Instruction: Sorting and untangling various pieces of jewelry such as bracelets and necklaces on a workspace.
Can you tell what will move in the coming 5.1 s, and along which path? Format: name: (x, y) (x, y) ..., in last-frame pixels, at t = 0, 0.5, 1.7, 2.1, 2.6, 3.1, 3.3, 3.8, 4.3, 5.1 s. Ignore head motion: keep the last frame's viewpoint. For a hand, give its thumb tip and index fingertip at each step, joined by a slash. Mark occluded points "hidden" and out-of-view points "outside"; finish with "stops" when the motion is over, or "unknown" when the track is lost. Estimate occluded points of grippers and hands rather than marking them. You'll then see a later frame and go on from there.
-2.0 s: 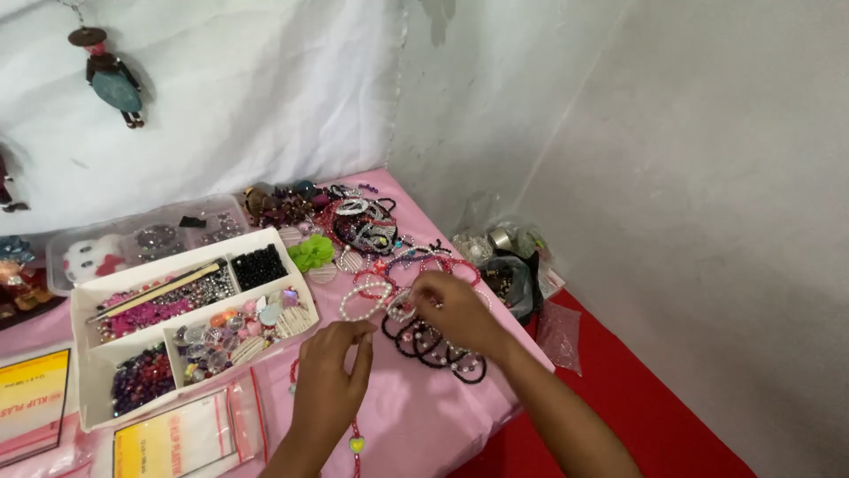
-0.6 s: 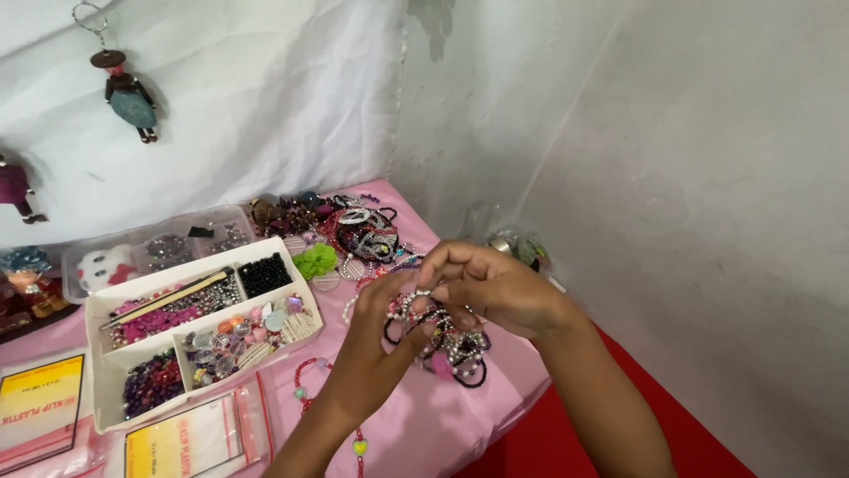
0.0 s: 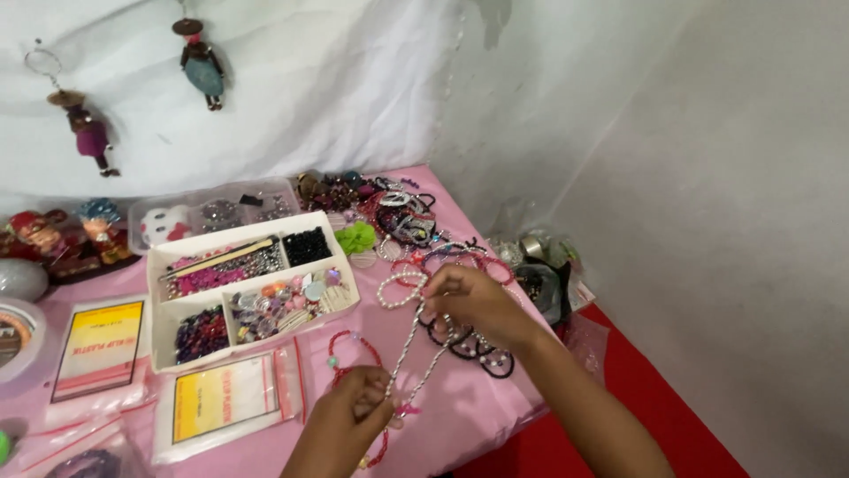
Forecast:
silver bead necklace with magenta charm: (415, 361) (378, 386) (401, 388) stops
black bead necklace: hidden hidden (469, 312) (501, 254) (498, 240) (497, 267) (480, 267) (525, 254) (517, 294) (391, 378)
silver bead necklace with pink rose and bow: hidden hidden hidden (474, 300) (461, 294) (474, 276) (469, 256) (456, 285) hidden hidden
left hand: (395, 401)/(390, 385) (376, 417)/(371, 402) (396, 333)/(408, 325) (475, 307)/(459, 257) (458, 288)/(456, 282) (477, 267)/(474, 261) (470, 249)/(470, 238) (466, 273)/(462, 264) (497, 345)/(498, 347) (387, 427)/(386, 424)
right hand: (426, 299)/(429, 301) (368, 330)/(364, 332) (460, 280)/(464, 286) (503, 223)/(509, 223) (523, 195)/(529, 196) (481, 258)/(482, 254) (472, 276)/(477, 272) (541, 218)/(534, 221) (522, 228)/(526, 240) (376, 318)/(374, 322)

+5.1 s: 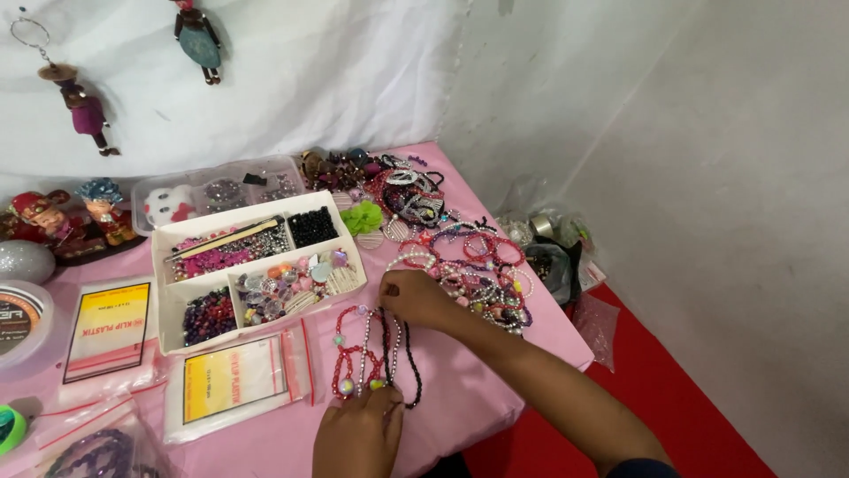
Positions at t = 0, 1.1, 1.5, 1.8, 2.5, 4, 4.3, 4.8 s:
silver bead necklace with pink rose and bow: hidden (480, 278) (495, 263) (464, 269) (423, 350) (423, 372) stops
white and dark purple bead bracelet: (505, 326) (505, 326) (505, 326) (505, 326) hidden (508, 295) (492, 285) (495, 264)
left hand: (396, 407)/(395, 404) (435, 313)/(434, 289) (467, 290)/(470, 311) (409, 281)/(426, 276) (425, 416)/(426, 389) (406, 326)/(416, 320) (455, 315)/(447, 274) (440, 295)/(446, 278)
right hand: (385, 299)/(382, 303) (476, 243)/(482, 243) (513, 201)/(505, 227) (516, 222)/(507, 212) (414, 293)/(395, 292) (501, 276)/(501, 281) (505, 248)/(505, 252) (521, 235)/(524, 218)

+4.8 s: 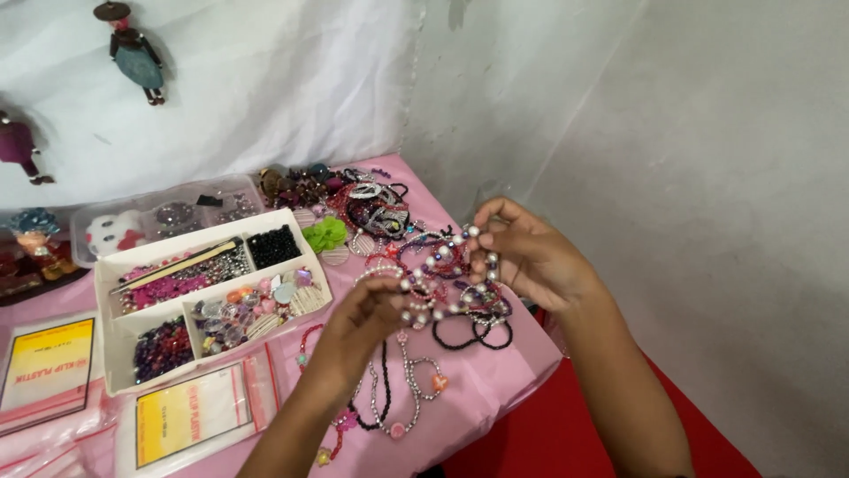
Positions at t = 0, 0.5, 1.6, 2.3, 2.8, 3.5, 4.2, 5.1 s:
white and dark purple bead bracelet: (448, 276) (383, 381) (389, 378) (374, 388) stops
small silver bracelet with orange charm: (426, 378) (426, 378) (435, 380) (446, 351) (392, 370) (409, 375) stops
white pearl bracelet: (379, 278) (379, 278) (379, 278) (379, 278) (379, 278) (369, 285) (386, 306) (360, 340)
left hand: (403, 308)/(409, 291) (396, 324)/(398, 327) (392, 331)/(397, 322) (391, 384)/(399, 362) (352, 376)/(384, 339) (356, 350)/(371, 334) (364, 310)/(371, 304) (353, 314)/(365, 307)
right hand: (477, 244)/(480, 227) (420, 441)/(394, 413) (448, 403)/(442, 385) (453, 337)/(455, 337) (403, 392)/(393, 384) (389, 300)/(381, 296) (414, 275)/(407, 280) (387, 362)/(379, 357)

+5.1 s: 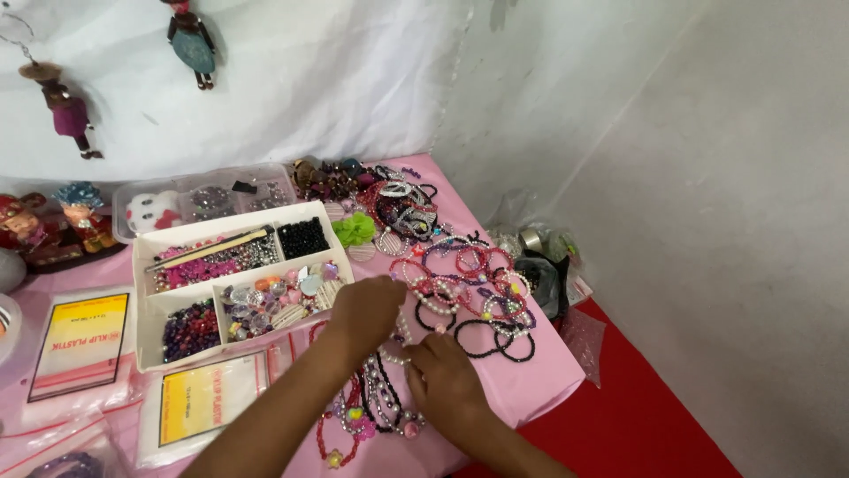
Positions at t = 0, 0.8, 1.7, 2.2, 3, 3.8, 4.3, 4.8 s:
white pearl bracelet: (394, 337) (412, 345) stops
white pearl bracelet: (435, 295) (435, 301) (457, 293) (423, 368) (453, 394) stops
red bead necklace with yellow and pink charms: hidden hidden hidden (460, 294) (460, 294) (463, 291) (441, 267) (446, 256)
left hand: (379, 311)/(391, 305) (411, 308)/(416, 304) (423, 296)/(428, 281) (415, 336)/(421, 342) (418, 367)/(429, 368) (403, 332)/(408, 327) stops
right hand: (411, 362)/(404, 356) (444, 311)/(447, 300) (480, 285)/(480, 281) (440, 398)/(435, 387) (467, 429)/(454, 413) (466, 306)/(464, 309) (426, 256)/(427, 257) (442, 235)/(443, 245)

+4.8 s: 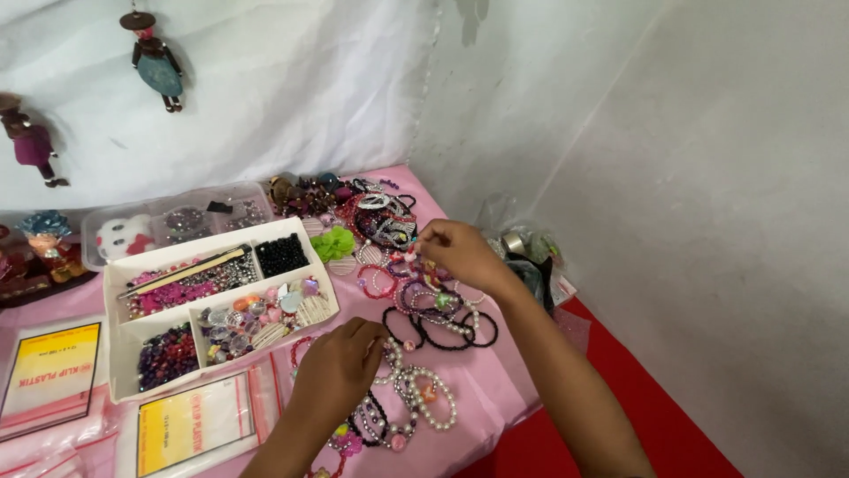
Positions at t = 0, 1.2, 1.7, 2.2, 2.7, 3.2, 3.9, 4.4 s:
red bead necklace with yellow and pink charms: (422, 266) (436, 279) (459, 382) (453, 394) stops
black, red and silver bead strand: hidden hidden hidden hidden hidden (414, 294) (398, 292) (392, 295)
purple and silver bracelet with green charm: (432, 301) (432, 301) (432, 301) (432, 301) (432, 301) (436, 288) (418, 288) hidden
left hand: (378, 343)/(385, 337) (385, 287)/(392, 285) (439, 339)/(442, 354) (428, 353)/(425, 339) (383, 328)/(383, 324) (402, 313)/(377, 272) (390, 299)/(389, 295) (386, 300)/(385, 293)
right hand: (418, 245)/(419, 254) (489, 245)/(481, 237) (492, 423)/(487, 417) (481, 394)/(476, 406) (429, 313)/(423, 308) (416, 261)/(409, 259) (410, 319)/(424, 300) (392, 281)/(399, 274)

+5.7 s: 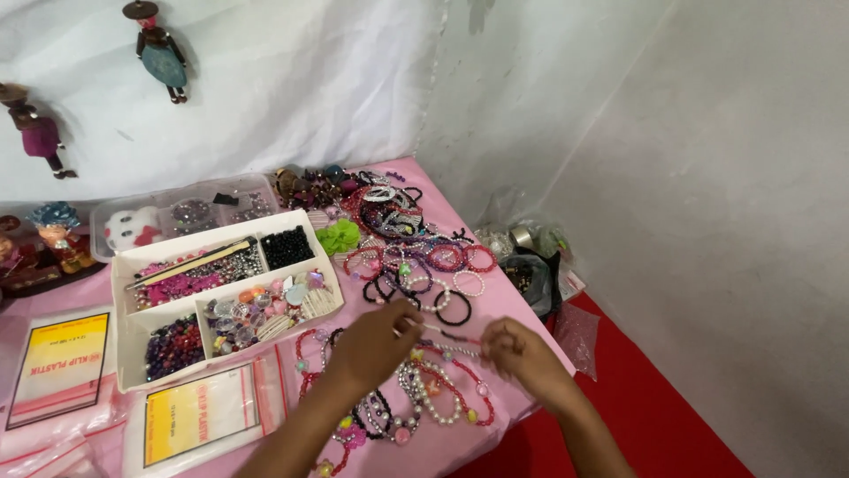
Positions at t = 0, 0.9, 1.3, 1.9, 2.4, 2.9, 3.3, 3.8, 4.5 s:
black, red and silver bead strand: (451, 344) (467, 363) stops
white pearl bracelet with pink beads: (428, 293) (428, 293) (422, 295) (413, 296) (446, 325) (484, 360) stops
black bead bracelet: (452, 308) (452, 308) (452, 308) (452, 308) (452, 308) (452, 308) (452, 308) (417, 301) (434, 326)
left hand: (420, 324)/(423, 323) (429, 312)/(429, 319) (388, 292)/(395, 287) (407, 301)/(404, 277) (426, 320)/(426, 311) (464, 338)/(477, 343) (450, 319)/(452, 330) (399, 307)/(405, 298) (458, 334)/(450, 310)
right hand: (493, 347)/(482, 348) (492, 338)/(487, 342) (435, 313)/(430, 303) (425, 268)/(417, 267) (479, 332)/(466, 322) (511, 369)/(500, 358) (490, 340)/(481, 338) (437, 312)/(438, 307) (472, 313)/(467, 307)

